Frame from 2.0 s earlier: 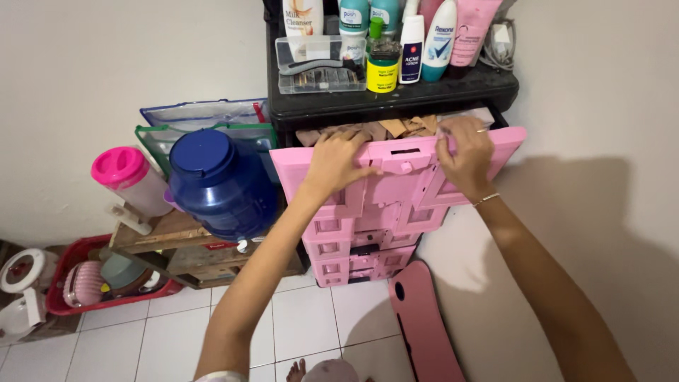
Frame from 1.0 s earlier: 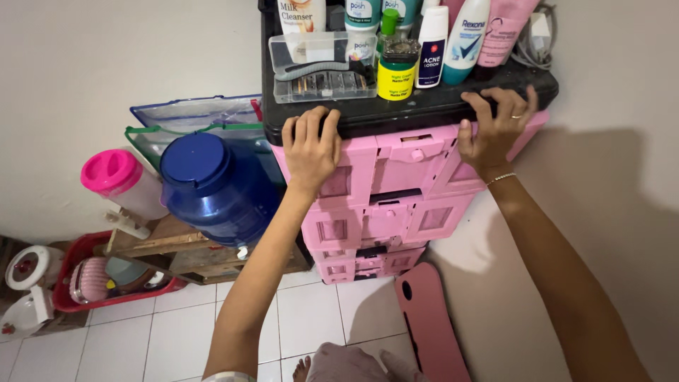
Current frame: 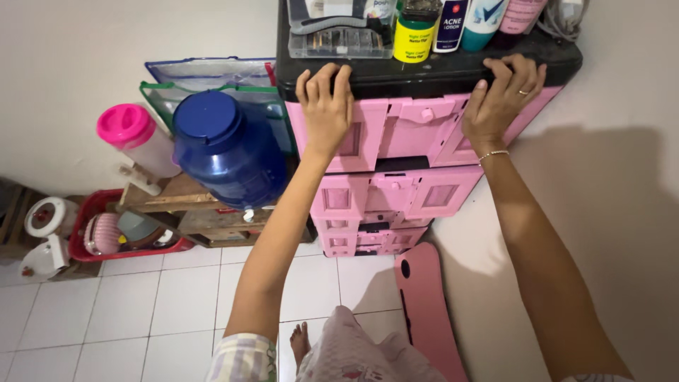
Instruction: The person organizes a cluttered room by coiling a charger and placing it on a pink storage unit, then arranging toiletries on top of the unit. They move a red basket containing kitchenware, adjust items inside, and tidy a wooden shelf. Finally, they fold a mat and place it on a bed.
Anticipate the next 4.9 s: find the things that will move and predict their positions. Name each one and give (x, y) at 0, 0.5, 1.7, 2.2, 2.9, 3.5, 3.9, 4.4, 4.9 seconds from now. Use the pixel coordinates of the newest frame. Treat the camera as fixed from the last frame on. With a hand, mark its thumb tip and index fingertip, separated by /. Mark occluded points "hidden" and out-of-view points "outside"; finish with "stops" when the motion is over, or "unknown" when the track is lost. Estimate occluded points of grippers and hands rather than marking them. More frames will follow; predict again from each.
pink plastic drawer: (418, 129) (445, 124) stops
white spray bottle with clear cap: (138, 178) (138, 178) (138, 178) (138, 178) (143, 174) (135, 142) (169, 113) (210, 39) outside
left hand: (347, 86)/(345, 65) (347, 103)/(342, 80) (102, 172)/(92, 164) (121, 180)/(106, 166) (153, 184)/(151, 171) (156, 154)/(163, 140) (186, 132)/(194, 108) (221, 70)/(214, 30) (245, 6)/outside
right hand: (479, 79)/(490, 61) (447, 115)/(466, 83) (163, 148)/(155, 146) (136, 162)/(127, 147) (128, 174)/(122, 158) (106, 130)/(104, 108) (143, 97)/(146, 66) (204, 31)/outside outside

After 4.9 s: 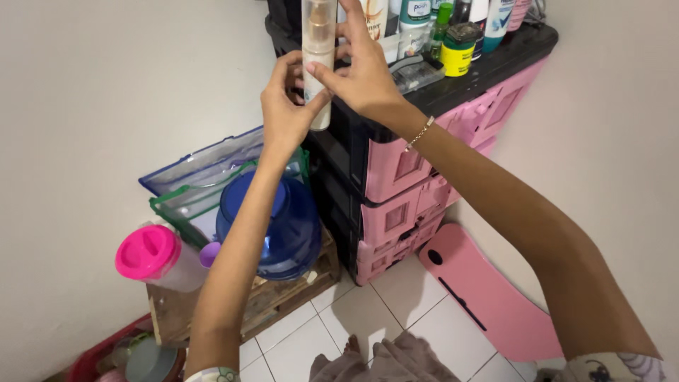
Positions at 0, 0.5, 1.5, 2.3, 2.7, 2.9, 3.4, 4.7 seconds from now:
white spray bottle with clear cap: (317, 62) (324, 8) (348, 19) (361, 16) (363, 10) (351, 11) stops
clear plastic hinged case: (412, 72) (412, 72) (384, 73) (387, 75) (387, 75) (390, 67) (388, 68) (384, 67)
left hand: (331, 90)/(305, 55) (335, 52)/(313, 19) (350, 66)/(337, 25) (357, 70)/(347, 32) (350, 61)/(341, 37) (358, 64)/(343, 52) (354, 67)/(347, 57) (350, 69)/(343, 53)
right hand: (312, 67)/outside outside (357, 36)/(364, 29) (359, 31)/outside (370, 21)/outside (379, 24)/(378, 19) (375, 42)/(369, 27) (394, 33)/(382, 22)

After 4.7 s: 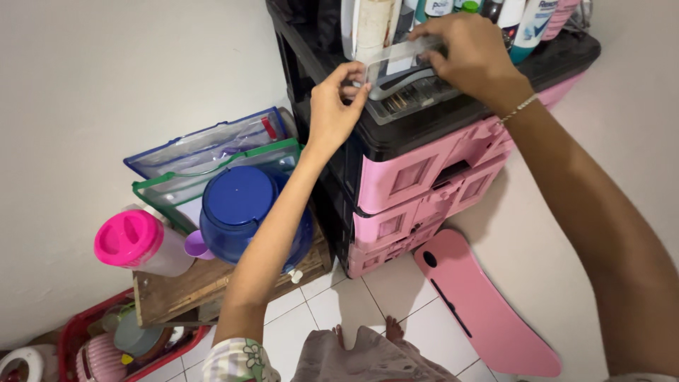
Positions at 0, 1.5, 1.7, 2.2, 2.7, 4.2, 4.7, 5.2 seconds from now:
white spray bottle with clear cap: (372, 32) (372, 32) (372, 32) (372, 32) (393, 17) outside stops
clear plastic hinged case: (408, 87) (405, 87) (407, 89) (405, 91) (404, 92) (416, 85) (425, 77) (419, 72)
left hand: (368, 86)/(363, 67) (355, 83)/(350, 60) (357, 84)/(352, 63) (360, 84)/(354, 65) (355, 71)/(359, 61) (396, 63)/(389, 34) (459, 103)/(466, 60) (465, 96)/(468, 56)
right hand: (427, 53)/(416, 39) (426, 43)/(412, 19) (411, 38)/(403, 9) (397, 58)/(403, 34) (385, 23)/outside (475, 37)/(489, 12) (483, 66)/(503, 29) (498, 57)/(523, 14)

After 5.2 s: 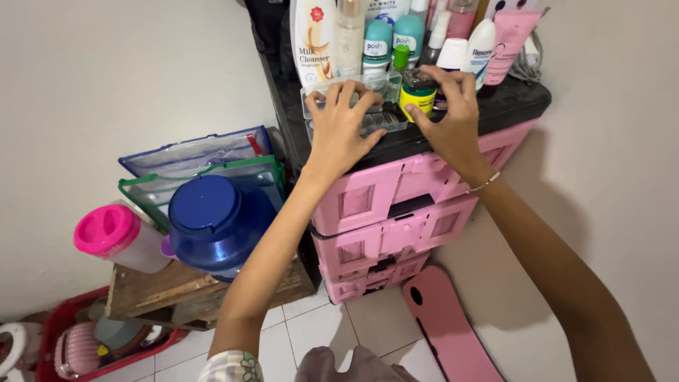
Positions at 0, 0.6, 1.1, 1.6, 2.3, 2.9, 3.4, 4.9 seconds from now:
clear plastic hinged case: (359, 112) (347, 113) (337, 116) (337, 116) hidden hidden hidden hidden
purple plastic cup: (168, 247) (168, 247) (168, 247) (168, 247) (168, 247) (176, 233) (151, 262) (121, 248)
clear pitcher with pink lid: (119, 238) (119, 238) (119, 238) (119, 238) (119, 238) (119, 238) (119, 238) (168, 222)
left hand: (384, 136)/(379, 102) (389, 132)/(381, 109) (285, 152)/(279, 157) (57, 269)/(49, 293) (70, 284)/(63, 295) (159, 258)/(163, 244) (150, 279)/(151, 275) (136, 261)/(134, 258)
right hand: (417, 106)/(430, 73) (478, 99)/(491, 88) (333, 124)/(339, 110) (169, 213)/(158, 200) (148, 233)/(153, 221) (185, 241)/(195, 236) (170, 229)/(186, 223) (181, 221)/(208, 220)

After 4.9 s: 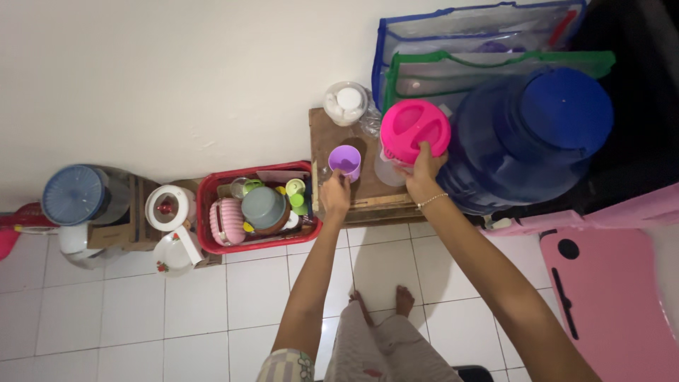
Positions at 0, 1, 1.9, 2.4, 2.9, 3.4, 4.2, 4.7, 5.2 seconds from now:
purple plastic cup: (345, 162) (361, 138) (358, 145) (358, 145) (358, 145) (358, 145) (358, 145) (358, 145) hidden
left hand: (348, 177)/(343, 173) (362, 160)/(349, 139) (301, 170)/(293, 171) (240, 202)/(223, 197) (237, 198)/(236, 192) (143, 226)/(157, 227) (122, 215)/(131, 214) (158, 182)/(167, 182) (216, 186)/(219, 188)
right hand: (422, 142)/(440, 144) (424, 130)/(437, 138) (418, 144)/(411, 145) (340, 133)/(336, 132) (265, 200)/(250, 179) (211, 216)/(203, 197) (184, 188)/(179, 174) (191, 175)/(188, 165) (236, 182)/(237, 176)

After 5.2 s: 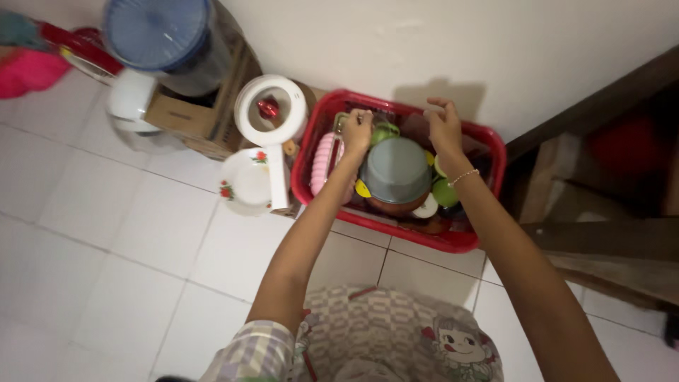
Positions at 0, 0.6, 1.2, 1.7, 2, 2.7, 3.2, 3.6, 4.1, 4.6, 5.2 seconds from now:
gray pot: (398, 170) (395, 182) (400, 186) (407, 186) (403, 179) (412, 179) (405, 182) (406, 182) (408, 179) (406, 192) (412, 183)
brown pot with yellow handles: (397, 204) (397, 204) (397, 204) (397, 204) (404, 218) (405, 219) (408, 222) (405, 223) (408, 218) (408, 228) (408, 221)
tall green tumbler: (445, 191) (445, 191) (445, 191) (445, 191) (445, 191) (445, 191) (445, 191) (445, 191) (445, 191) (450, 212) (465, 202)
left hand: (369, 112)/(369, 119) (386, 153)/(382, 150) (378, 166)/(368, 163) (387, 174)/(372, 164) (384, 177)/(366, 177) (394, 180)/(373, 178) (377, 201)/(365, 205) (377, 206)/(363, 203) (381, 201)/(368, 195) (390, 194)/(368, 187) (386, 199)/(367, 199)
right hand: (428, 114)/(430, 105) (402, 162)/(406, 154) (419, 176)/(429, 166) (440, 184)/(444, 180) (436, 186)/(436, 182) (451, 188)/(435, 183) (441, 194)/(431, 190) (432, 196)/(424, 193) (436, 196)/(431, 190) (450, 196)/(453, 183) (433, 227)/(443, 215)

